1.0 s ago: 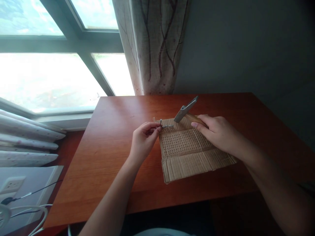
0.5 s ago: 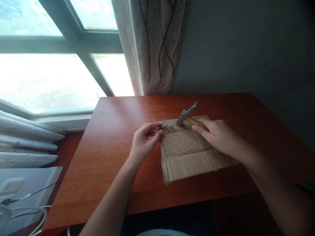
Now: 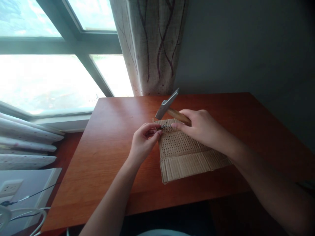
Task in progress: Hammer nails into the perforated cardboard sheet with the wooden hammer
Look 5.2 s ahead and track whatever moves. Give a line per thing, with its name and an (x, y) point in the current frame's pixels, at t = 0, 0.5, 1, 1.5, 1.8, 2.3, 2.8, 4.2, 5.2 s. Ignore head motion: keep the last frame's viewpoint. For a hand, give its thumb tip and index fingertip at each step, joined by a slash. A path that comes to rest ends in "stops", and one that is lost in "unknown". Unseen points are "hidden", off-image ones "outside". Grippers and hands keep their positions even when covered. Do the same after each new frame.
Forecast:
hammer with wooden handle: (183, 118) (169, 118) (172, 112) (173, 114) (171, 114) (168, 115) (166, 117) (188, 116) (182, 120)
right hand: (173, 124)/(183, 128) (166, 122)/(170, 128) (169, 117)/(174, 125) (170, 119)/(175, 126) (168, 119)/(173, 126) (166, 120)/(170, 127) (165, 122)/(170, 128) (179, 121)/(194, 129) (177, 123)/(191, 131)

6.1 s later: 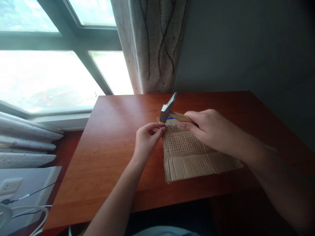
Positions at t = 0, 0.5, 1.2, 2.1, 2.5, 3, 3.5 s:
hammer with wooden handle: (185, 119) (188, 119) (185, 124) (188, 126) (188, 127) (197, 126) (221, 120)
left hand: (166, 129)/(165, 127) (170, 134)/(165, 125) stops
right hand: (179, 123)/(193, 130) (180, 122)/(195, 130) (178, 127)/(187, 133) (181, 130)/(187, 135) (180, 129)/(185, 134) (189, 129)/(194, 136) (214, 122)/(214, 122)

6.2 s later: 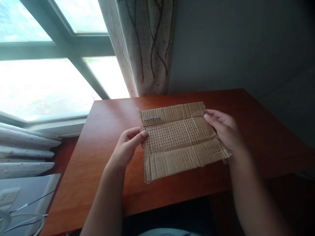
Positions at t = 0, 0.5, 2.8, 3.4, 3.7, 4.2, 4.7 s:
hammer with wooden handle: (199, 116) (199, 116) (199, 116) (203, 126) (197, 123) stops
perforated cardboard sheet: (180, 136) (174, 136) (224, 113) stops
left hand: (147, 133)/(143, 143) (149, 134)/(145, 142) (178, 127)/(178, 129) (167, 136)/(168, 135) (166, 135)/(167, 135) (163, 133)/(164, 135) (164, 142)/(166, 143)
right hand: (204, 116)/(201, 113) (194, 120)/(191, 122) unknown

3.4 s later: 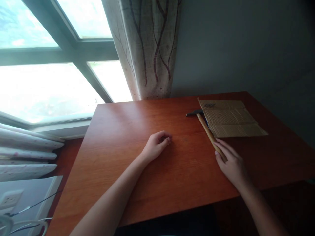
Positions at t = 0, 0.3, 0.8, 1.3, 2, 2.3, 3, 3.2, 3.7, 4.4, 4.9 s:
hammer with wooden handle: (207, 130) (202, 127) stops
left hand: (171, 140)/(172, 139) (170, 140)/(171, 139) (168, 138)/(168, 140) (169, 147)/(171, 149) (171, 151)/(178, 151) (171, 146)/(179, 146) (169, 145)/(169, 146) (169, 147)/(168, 147) stops
right hand: (217, 152)/(214, 143) (208, 146)/(203, 139) (156, 148)/(157, 146) (160, 155)/(162, 158) (160, 160)/(161, 163) (160, 159)/(164, 164) (167, 162)/(172, 167) (169, 164)/(173, 170) (172, 156)/(176, 166) (175, 153)/(176, 163) (172, 154)/(171, 164)

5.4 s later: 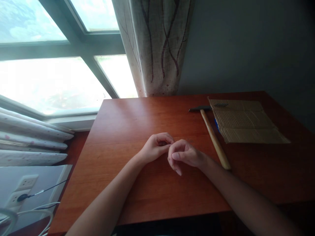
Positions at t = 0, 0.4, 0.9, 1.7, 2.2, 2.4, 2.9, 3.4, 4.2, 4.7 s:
left hand: (175, 148)/(173, 148) (176, 146)/(174, 147) (176, 147)/(173, 148) (176, 147)/(175, 145) (174, 147)/(173, 147) (175, 147)/(174, 147) (177, 143)/(175, 145) (175, 144)/(173, 147) (169, 136)/(165, 138) (170, 141)/(170, 144)
right hand: (173, 156)/(172, 165) (173, 155)/(172, 164) (172, 157)/(171, 166) (168, 163)/(168, 169) (164, 169)/(164, 174) (163, 168)/(163, 173) (164, 163)/(164, 168) (163, 157)/(166, 159) (168, 142)/(169, 146) (179, 147)/(182, 153)

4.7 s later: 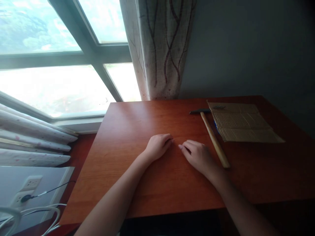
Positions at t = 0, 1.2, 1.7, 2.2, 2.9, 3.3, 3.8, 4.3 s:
hammer with wooden handle: (210, 132) (210, 131) (210, 131) (209, 131) (152, 146) (126, 164) (122, 166) (121, 166)
left hand: (172, 141)/(172, 144) (172, 142)/(175, 143) (172, 142)/(175, 143) (172, 143)/(175, 143) (180, 144)/(188, 142) (178, 145)/(185, 142) stops
right hand: (181, 146)/(184, 152) (215, 149)/(220, 142) (214, 146)/(217, 142) (212, 146)/(216, 144) (171, 172)/(168, 167) (142, 185)/(143, 184) (135, 187)/(138, 185) (134, 186)/(137, 180)

